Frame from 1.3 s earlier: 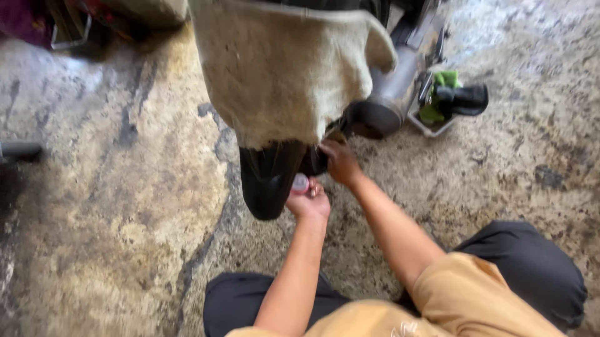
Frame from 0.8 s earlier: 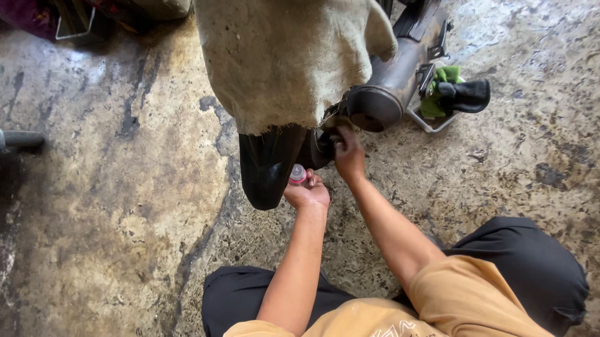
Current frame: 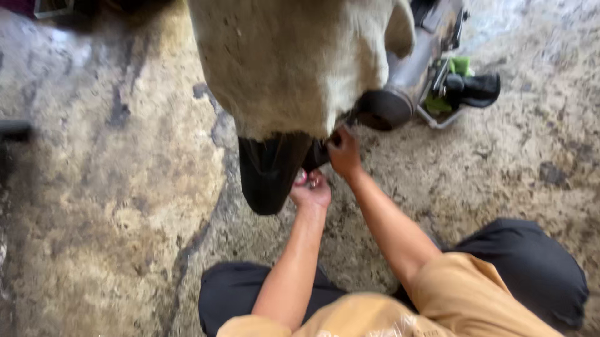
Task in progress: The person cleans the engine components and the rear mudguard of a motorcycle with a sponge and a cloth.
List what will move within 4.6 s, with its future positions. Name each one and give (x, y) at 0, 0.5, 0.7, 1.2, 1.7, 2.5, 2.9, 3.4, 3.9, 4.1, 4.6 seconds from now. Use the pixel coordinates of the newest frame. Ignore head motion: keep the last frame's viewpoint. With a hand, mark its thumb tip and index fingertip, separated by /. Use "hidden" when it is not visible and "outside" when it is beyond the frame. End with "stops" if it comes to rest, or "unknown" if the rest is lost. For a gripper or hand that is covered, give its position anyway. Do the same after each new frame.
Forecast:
small bottle with pink cap: (300, 177) (295, 180) (296, 178) (296, 172) (305, 169) (305, 172) (299, 173) (290, 169) (291, 175) (292, 178) (288, 175)
left hand: (288, 166)/(299, 162) (288, 167)/(293, 165) (291, 163)/(293, 162) (288, 159)/(296, 160) (291, 154)/(301, 151) (296, 165)/(304, 165) (288, 166)/(301, 165) (279, 164)/(290, 159) (284, 168)/(295, 163) (282, 167)/(294, 162) (278, 168)/(291, 164)
right hand: (331, 142)/(333, 133) (342, 145)/(334, 142) (348, 127)/(346, 120) (343, 120)/(340, 115) (339, 142)/(339, 133) (346, 144)/(348, 141) (342, 143)/(341, 130) (324, 138)/(323, 122) (330, 109)/(340, 99) (325, 119)/(326, 118) (323, 140)/(325, 121)

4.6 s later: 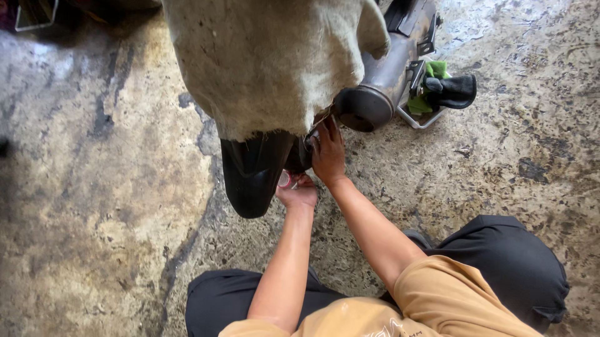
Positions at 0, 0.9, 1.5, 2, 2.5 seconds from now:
small bottle with pink cap: (284, 179) (316, 191) (294, 192) (289, 188) (312, 188)
dirty yellow-brown sponge: hidden (383, 114) (320, 159) (317, 155) (337, 112)
left hand: (274, 171)/(287, 167) (293, 170)/(314, 179) (282, 181)/(295, 182) (268, 177)/(288, 180) (289, 177)/(310, 182)
right hand: (319, 141)/(320, 122) (387, 107)/(418, 67) (301, 142)/(291, 117) (308, 153)/(289, 122) (336, 124)/(329, 94)

